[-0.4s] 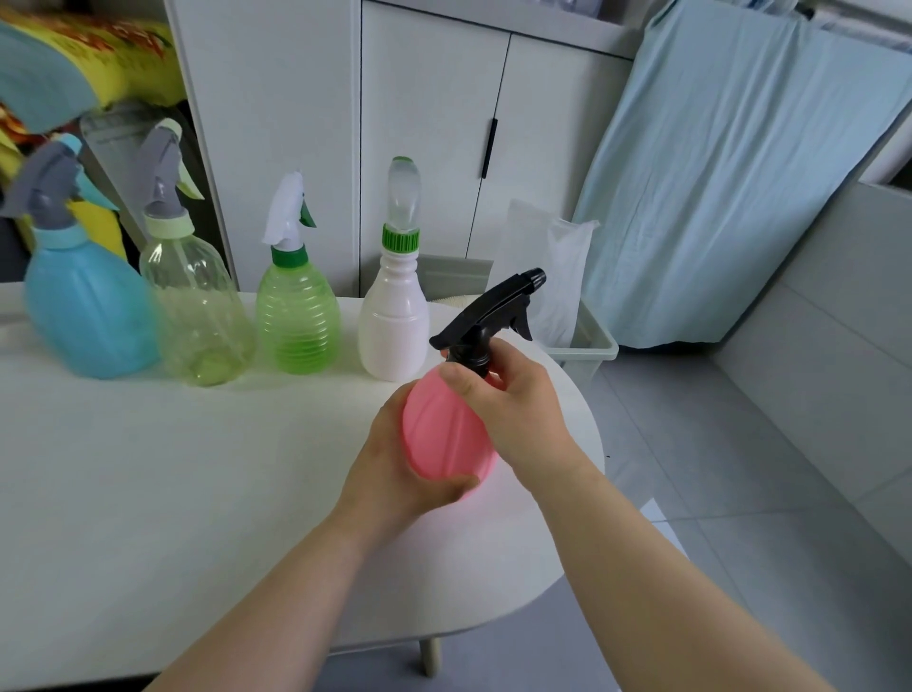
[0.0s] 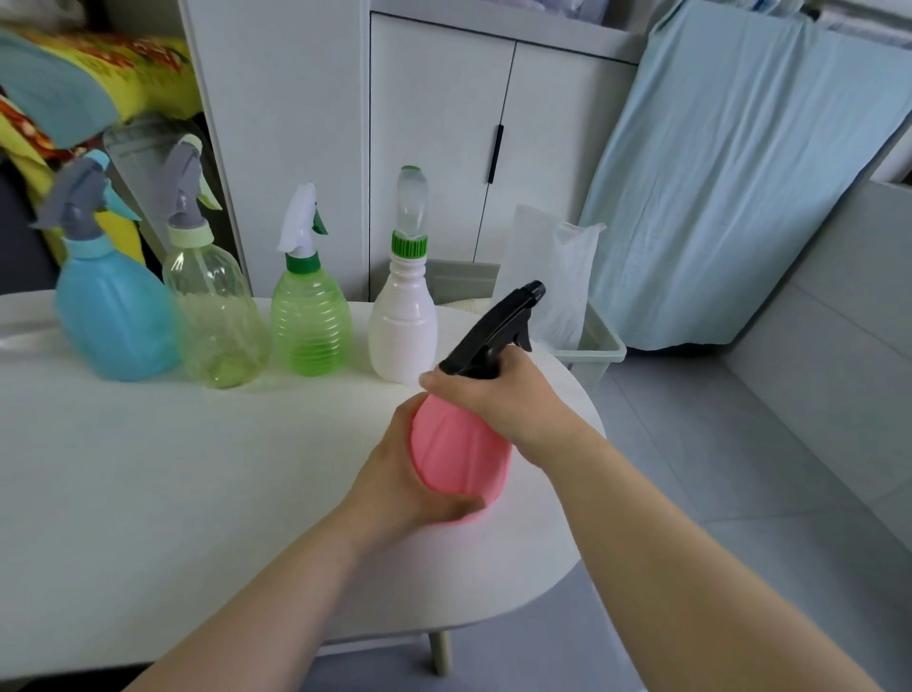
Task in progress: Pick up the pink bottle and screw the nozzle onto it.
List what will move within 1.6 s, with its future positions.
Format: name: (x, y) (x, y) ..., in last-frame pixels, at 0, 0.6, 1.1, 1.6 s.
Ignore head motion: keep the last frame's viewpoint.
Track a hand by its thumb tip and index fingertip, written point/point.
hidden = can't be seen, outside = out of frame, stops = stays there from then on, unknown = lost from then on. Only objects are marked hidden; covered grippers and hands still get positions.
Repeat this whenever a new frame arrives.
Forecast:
pink plastic bottle: (460, 451) (474, 448) (469, 442) (496, 360)
black spray nozzle: (493, 330) (513, 334) (523, 341) (530, 258)
left hand: (483, 502)/(438, 387) (499, 500)/(453, 406) (523, 500)/(466, 405) (412, 447)/(387, 399)
right hand: (415, 377)/(431, 381) (443, 378)/(439, 389) (454, 382)/(486, 362) (497, 302)/(502, 282)

